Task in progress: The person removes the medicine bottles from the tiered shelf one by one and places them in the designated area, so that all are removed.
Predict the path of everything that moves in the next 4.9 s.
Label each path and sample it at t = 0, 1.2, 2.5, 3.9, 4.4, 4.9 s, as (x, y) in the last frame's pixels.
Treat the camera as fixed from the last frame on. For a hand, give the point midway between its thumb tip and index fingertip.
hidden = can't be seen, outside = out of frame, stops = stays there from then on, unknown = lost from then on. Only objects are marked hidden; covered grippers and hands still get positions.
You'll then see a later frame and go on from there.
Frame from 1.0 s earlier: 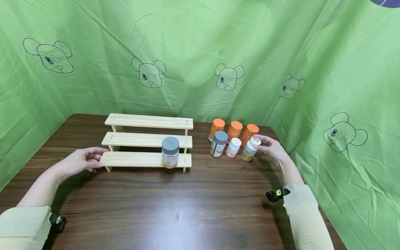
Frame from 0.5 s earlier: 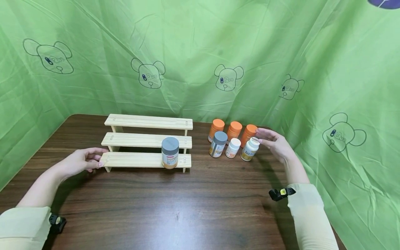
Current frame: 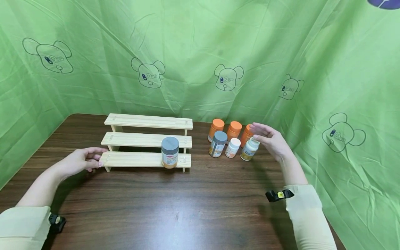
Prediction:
gray-lidded supplement bottle with white and orange label: (169, 153) (169, 153) (169, 153) (172, 151) (183, 147) (199, 146)
right hand: (254, 130) (217, 126) (172, 142) (171, 144) (184, 140) (201, 140)

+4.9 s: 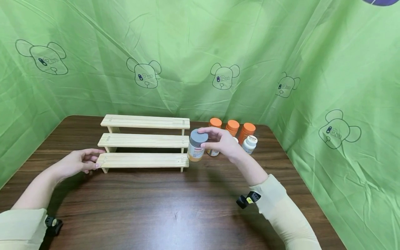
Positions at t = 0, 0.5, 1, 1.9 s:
gray-lidded supplement bottle with white and orange label: (197, 146) (210, 149) (217, 154) (218, 159)
right hand: (198, 139) (212, 142) (219, 148) (220, 152)

